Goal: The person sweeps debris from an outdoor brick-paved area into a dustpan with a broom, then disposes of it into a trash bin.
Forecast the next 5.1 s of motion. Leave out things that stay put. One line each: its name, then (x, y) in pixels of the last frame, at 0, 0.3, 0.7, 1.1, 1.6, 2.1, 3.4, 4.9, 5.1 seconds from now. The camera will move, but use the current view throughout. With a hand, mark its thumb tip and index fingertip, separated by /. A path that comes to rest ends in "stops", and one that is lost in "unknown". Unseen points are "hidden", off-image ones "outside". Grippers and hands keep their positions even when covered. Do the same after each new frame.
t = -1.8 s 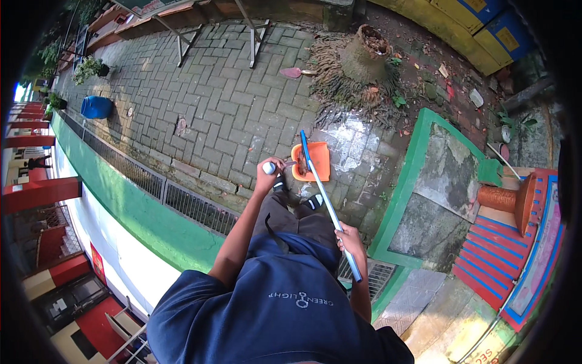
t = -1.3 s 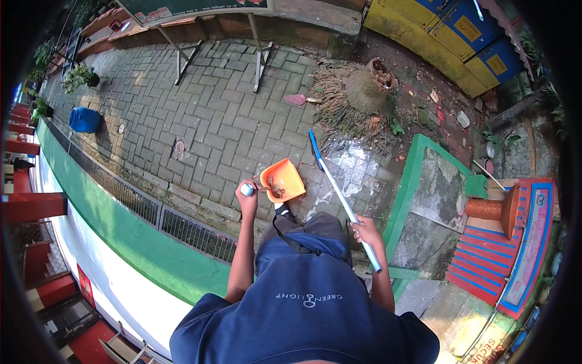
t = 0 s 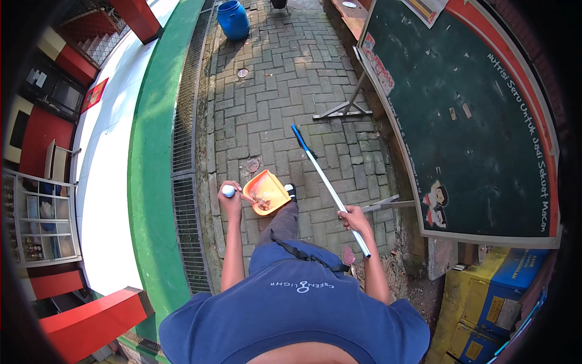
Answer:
orange long-handled dustpan: (265, 193) (263, 132) (253, 70) (240, 42) (228, 41) (225, 44) stops
blue broom with pale handle: (321, 174) (310, 121) (302, 72) (290, 47) (269, 45) (241, 53) (248, 48) (251, 45) (257, 46)
left hand: (238, 190)/(235, 189) (236, 132)/(233, 130) (226, 84)/(222, 83) (229, 50)/(227, 48) (225, 47)/(225, 46) (215, 51)/(213, 49) (219, 50)/(217, 47) (211, 54)/(209, 52) (211, 55)/(209, 53)
right hand: (338, 212)/(341, 215) (332, 156)/(333, 156) (326, 95)/(327, 96) (307, 57)/(308, 59) (279, 46)/(279, 47) (257, 50)/(255, 54) (268, 44)/(267, 48) (278, 38)/(276, 42) (281, 42)/(281, 45)

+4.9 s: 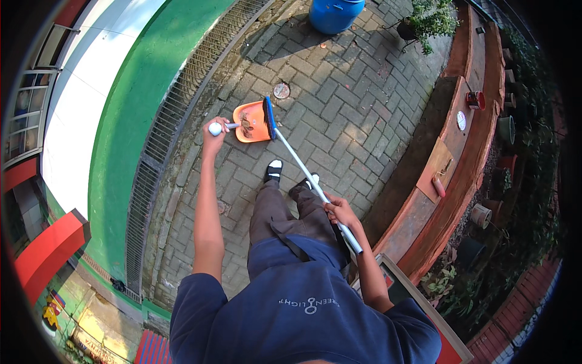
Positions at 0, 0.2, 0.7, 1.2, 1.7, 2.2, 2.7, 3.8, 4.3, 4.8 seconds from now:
orange long-handled dustpan: (252, 123) (252, 124) (251, 123) (249, 125) (250, 124) (268, 118) (334, 109) (367, 42) (357, 42) (351, 49)
blue broom with pale handle: (295, 157) (304, 153) (274, 160) (299, 153) (268, 159) (323, 151) (389, 152) (402, 34) (391, 37) (369, 64)
left hand: (226, 129)/(223, 131) (226, 128)/(222, 128) (217, 125)/(213, 127) (217, 126)/(214, 126) (212, 125)/(210, 127) (221, 139)/(216, 142) (272, 93)/(274, 101) (334, 46)/(336, 49) (337, 60)/(336, 59) (337, 69)/(339, 71)
right hand: (326, 206)/(324, 193) (328, 200)/(327, 187) (303, 193)/(299, 182) (321, 199)/(321, 188) (293, 195)/(291, 183) (343, 219)/(344, 204) (381, 194)/(379, 201) (410, 50)/(410, 53) (399, 50)/(400, 51) (395, 80)/(394, 82)

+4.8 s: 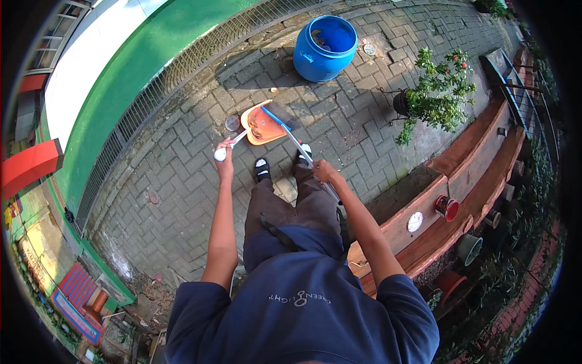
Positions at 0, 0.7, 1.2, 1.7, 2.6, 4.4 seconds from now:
orange long-handled dustpan: (261, 125) (225, 124) (217, 125) (219, 128) (211, 138) (213, 164)
blue broom with pale handle: (294, 139) (272, 91) (266, 139) (269, 140) (258, 151) (336, 166)
left hand: (230, 145)/(230, 149) (207, 158)/(209, 160) (202, 133)/(202, 138) (199, 129)/(198, 135) (185, 141)/(185, 146) (141, 146)/(149, 165)
right hand: (314, 167)/(316, 167) (295, 121)/(298, 118) (291, 165)/(292, 166) (286, 173)/(287, 168) (284, 192)/(286, 183) (360, 200)/(350, 193)

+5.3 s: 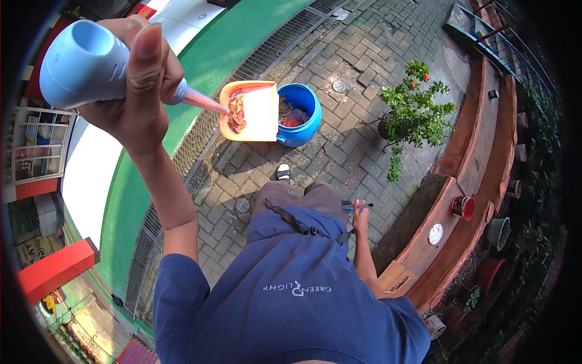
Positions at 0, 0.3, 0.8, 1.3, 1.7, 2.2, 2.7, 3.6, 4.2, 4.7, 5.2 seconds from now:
orange long-handled dustpan: (246, 112) (284, 37) (313, 53) (324, 53) (332, 50) (361, 38) (359, 121) (476, 243) (510, 196) (520, 159) (519, 123)
blue broom with pale handle: (356, 207) (348, 185) (357, 181) (359, 177) (360, 176) (371, 192) (388, 198) (414, 251) (451, 244) (484, 206) (501, 160)
left hand: (154, 35)/(147, 50) outside outside outside outside outside (298, 103)/(281, 104) (483, 213)/(477, 213) (514, 176)/(511, 171) (526, 129)/(523, 129) (517, 96)/(514, 94)
right hand: (357, 201)/(355, 206) (346, 184)/(346, 188) (353, 177)/(352, 182) (353, 175)/(354, 179) (355, 174)/(356, 178) (380, 184)/(377, 188) (423, 204)/(413, 212) (418, 258)/(416, 255) (460, 250)/(456, 253) (490, 210)/(487, 212) (504, 169)/(503, 169)

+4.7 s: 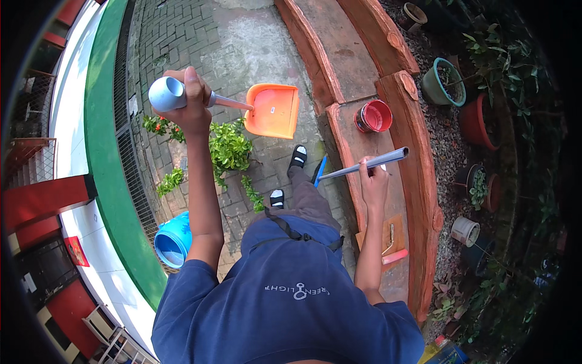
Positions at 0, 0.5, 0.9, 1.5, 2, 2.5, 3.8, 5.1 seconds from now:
orange long-handled dustpan: (269, 110) (258, 3) outside outside outside outside outside outside
blue broom with pale handle: (347, 170) (325, 56) (294, 7) outside outside outside outside outside
left hand: (193, 69)/(192, 84) (180, 15)/(176, 22) (167, 19)/(166, 23) outside/(157, 1) outside outside outside outside
right hand: (365, 163)/(366, 162) (342, 61)/(342, 61) outside/(307, 1) outside outside outside outside outside

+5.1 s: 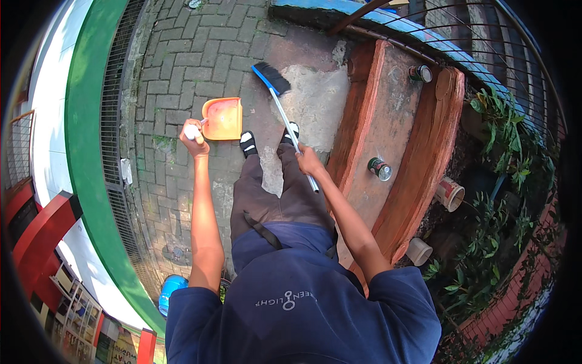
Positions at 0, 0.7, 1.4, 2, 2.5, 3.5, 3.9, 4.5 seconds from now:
orange long-handled dustpan: (220, 119) (252, 98) (248, 108) (249, 112) (252, 108) (205, 160) (203, 163) (197, 164)
blue broom with pale handle: (284, 116) (359, 80) (277, 136) (353, 91) (325, 96) (306, 132) (246, 146) (256, 151)
left hand: (201, 129)/(200, 128) (213, 108)/(212, 109) (208, 125)/(209, 122) (207, 129)/(210, 130) (208, 138)/(213, 138) (189, 164)/(190, 163) (182, 170)/(185, 169) (183, 176)/(186, 176)
right hand: (300, 152)/(301, 144) (361, 110)/(360, 106) (306, 173)/(304, 160) (357, 138)/(362, 127) (334, 123)/(333, 122) (318, 166)/(316, 163) (277, 168)/(275, 161) (307, 198)/(305, 184)

